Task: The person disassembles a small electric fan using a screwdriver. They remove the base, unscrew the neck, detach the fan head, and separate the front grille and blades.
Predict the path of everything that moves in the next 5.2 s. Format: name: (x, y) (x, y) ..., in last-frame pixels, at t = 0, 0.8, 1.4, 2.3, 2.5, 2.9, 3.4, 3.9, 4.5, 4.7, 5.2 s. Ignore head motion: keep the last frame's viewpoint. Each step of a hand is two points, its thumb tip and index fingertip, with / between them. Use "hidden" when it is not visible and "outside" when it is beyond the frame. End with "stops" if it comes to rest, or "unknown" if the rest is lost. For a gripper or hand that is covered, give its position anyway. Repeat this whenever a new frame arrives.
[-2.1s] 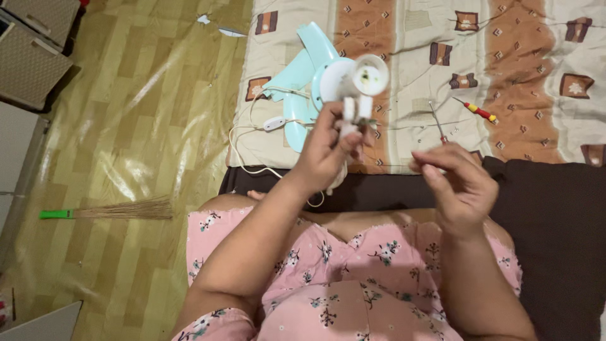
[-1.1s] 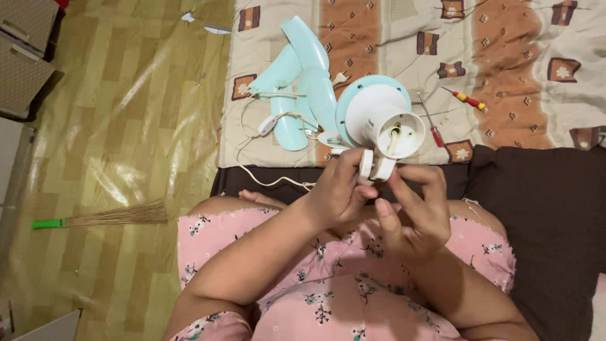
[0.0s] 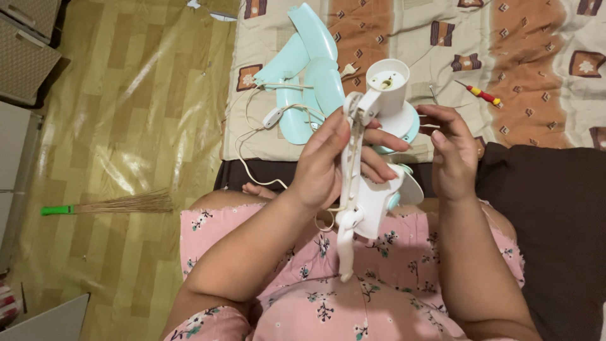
white and teal fan motor head: (390, 106) (347, 79) (357, 77) (363, 85) (362, 84) (365, 85) (368, 87) (369, 91) (370, 96) (371, 96) (371, 104)
white fan clip base with neck: (365, 194) (345, 176) (354, 180) (360, 185) (358, 183) (359, 184) (358, 189) (354, 194) stops
long red-handled screwdriver: (434, 97) (439, 112) (505, 70) (424, 201) (419, 217) (420, 222) (435, 239) (413, 240) (426, 241) (393, 219) (445, 247)
left hand: (339, 118)/(372, 121) (319, 100)/(344, 101) (302, 97)/(346, 104) (314, 104)/(355, 110) (314, 104)/(354, 106) (317, 103)/(356, 110) (307, 102)/(349, 105) (301, 104)/(343, 104) (310, 105)/(349, 105) (310, 106)/(348, 104) (306, 111)/(349, 116)
right hand: (436, 134)/(426, 110) (440, 134)/(451, 133) (525, 95)/(525, 96) (449, 215)/(462, 186) (445, 233)/(462, 207) (436, 239)/(455, 219) (440, 249)/(454, 237) (423, 252)/(433, 236) (421, 250)/(431, 235) (395, 243)/(415, 225) (460, 241)/(446, 239)

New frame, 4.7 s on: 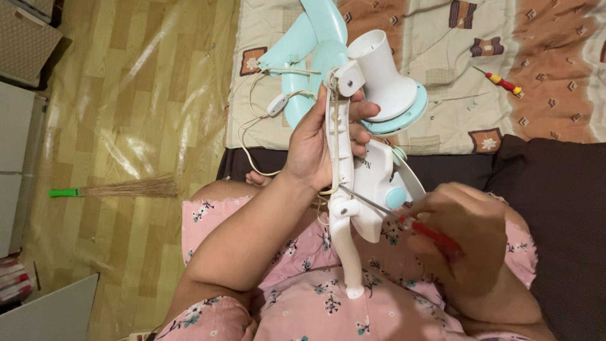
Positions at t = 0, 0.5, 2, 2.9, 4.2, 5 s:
white and teal fan motor head: (383, 83) (384, 92) (414, 100) (406, 91) (366, 55) (404, 105)
white fan clip base with neck: (364, 189) (366, 192) hidden hidden hidden (418, 165)
long red-handled screwdriver: (402, 220) (453, 246) (488, 206) (485, 190) (437, 102) (449, 123)
left hand: (317, 93)/(359, 91) (312, 98)/(359, 105) (353, 107)/(393, 118) (369, 118)/(398, 99) (359, 118)/(368, 85) (381, 145)/(400, 123)
right hand: (403, 245)/(425, 226) (470, 240)/(455, 237) (504, 241)/(531, 206) (478, 260)/(486, 213) (446, 115)/(455, 110) (403, 129)/(414, 88)

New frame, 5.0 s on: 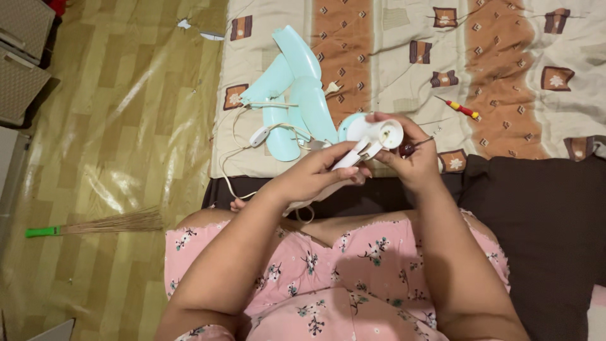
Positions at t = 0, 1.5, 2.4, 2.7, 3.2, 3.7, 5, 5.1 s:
white and teal fan motor head: (373, 133) (420, 119) (442, 107) (465, 103) (428, 122) (392, 154) (344, 138) (345, 122)
white fan clip base with neck: (336, 175) (330, 197) (350, 199) stops
long red-handled screwdriver: (414, 146) (439, 150) (490, 136) (519, 131) (501, 150) (472, 179) (457, 221) (458, 200)
cream power cord with switch: (259, 135) (259, 135) (259, 138) (261, 140) (263, 145) (257, 149) stops
left hand: (355, 169)/(372, 148) (362, 159)/(367, 149) (332, 144)/(336, 135) (330, 140)/(319, 151) (372, 174)/(369, 175) (379, 199)/(361, 113) (309, 173)/(326, 103) (337, 164)/(315, 93)
right hand: (374, 154)/(380, 118) (404, 123)/(430, 101) (442, 109)/(463, 94) (483, 105)/(487, 94) (465, 115)/(439, 103) (415, 179)/(423, 139) (402, 185)/(397, 165) (419, 169)/(415, 143)

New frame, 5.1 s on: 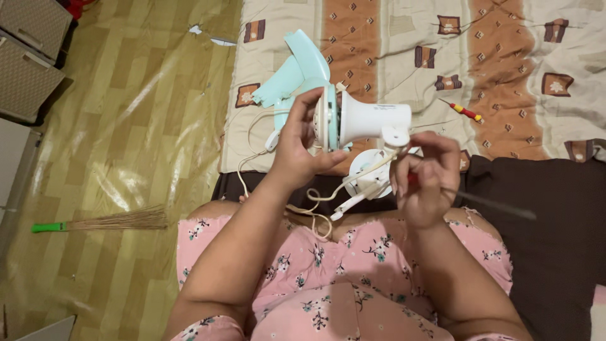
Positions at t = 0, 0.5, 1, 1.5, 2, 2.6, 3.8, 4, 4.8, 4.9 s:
white and teal fan motor head: (356, 118) (353, 119) (367, 146) (366, 156) (361, 151) (366, 149) (357, 146) (354, 145) (352, 159) (353, 161)
long red-handled screwdriver: (464, 194) (444, 175) (451, 171) (454, 159) (429, 151) (428, 144) (407, 202) (413, 171) (399, 167) (403, 168)
left hand: (348, 158)/(327, 90) (348, 157)/(323, 88) (354, 189)/(345, 107) (353, 198)/(347, 116) (351, 192)/(344, 114) (357, 190)/(350, 110) (345, 152)/(350, 109) (348, 159)/(342, 104) (361, 186)/(346, 118) (359, 190)/(348, 121)
right hand: (428, 164)/(423, 140) (384, 159)/(407, 130) (419, 161)/(412, 128) (427, 153)/(391, 147) (411, 152)/(381, 155) (426, 134)/(376, 142) (373, 171)/(382, 143) (386, 161)/(382, 140) (374, 176)/(369, 151) (374, 175)/(365, 158)

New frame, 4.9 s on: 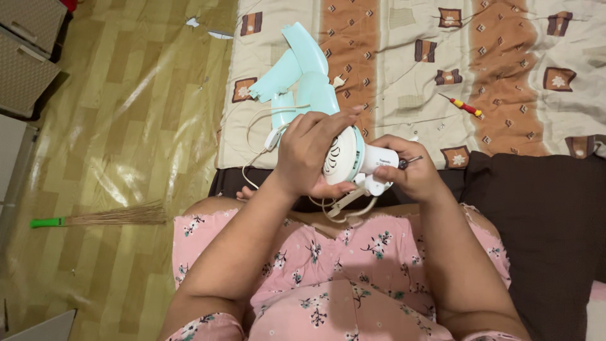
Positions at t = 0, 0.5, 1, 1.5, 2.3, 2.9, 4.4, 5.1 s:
white and teal fan motor head: (356, 156) (358, 160) (352, 142) (311, 123) (343, 130) (305, 137) (359, 150) (358, 164)
long red-handled screwdriver: (406, 163) (401, 140) (405, 181) (466, 164) (399, 169) (429, 151) (408, 169) (420, 173)
left hand: (362, 186)/(351, 116) (353, 183)/(350, 118) (324, 140)/(338, 106) (278, 93)/(337, 104) (310, 118)/(329, 99) (298, 105)/(346, 128) (352, 183)/(343, 104) (372, 193)/(356, 129)
right hand: (378, 170)/(368, 153) (386, 155)/(361, 168) (363, 159)/(383, 140) (421, 150)/(444, 113) (378, 160)/(376, 130) (407, 147)/(380, 127) (384, 170)/(395, 129) (383, 168)/(391, 145)

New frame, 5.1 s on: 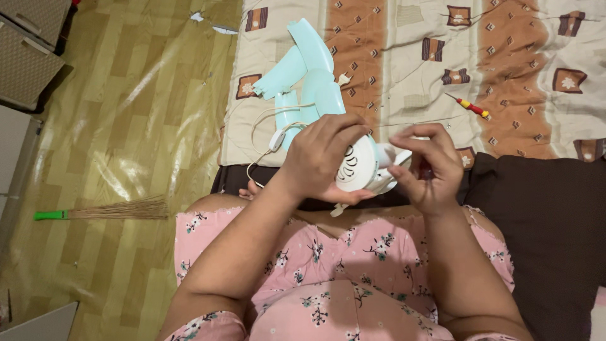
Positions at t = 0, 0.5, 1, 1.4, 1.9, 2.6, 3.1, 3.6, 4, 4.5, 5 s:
white and teal fan motor head: (362, 163) (363, 159) (356, 151) (357, 154) (360, 159) (358, 160) (363, 158) (363, 159) (363, 161) (364, 172) (390, 208)
long red-handled screwdriver: (424, 173) (416, 170) (409, 170) (393, 170) (391, 176) (410, 171) (425, 177) (431, 189) (434, 193) (445, 207) (486, 232)
left hand: (375, 192)/(361, 127) (380, 187)/(370, 127) (362, 169)/(350, 101) (360, 176)/(354, 102) (352, 166)/(350, 96) (336, 142)/(346, 93) (343, 167)/(366, 108) (359, 169)/(365, 112) (351, 183)/(369, 115) (361, 212)/(368, 126) (372, 269)/(379, 144)
right hand: (388, 167)/(395, 144) (387, 167)/(390, 165) (371, 176)/(379, 130) (357, 178)/(371, 132) (361, 179)/(372, 135) (373, 181)/(373, 136) (380, 182)/(386, 129) (385, 188)/(386, 137) (385, 192)/(385, 135) (394, 205)/(387, 143) (394, 197)/(371, 170)

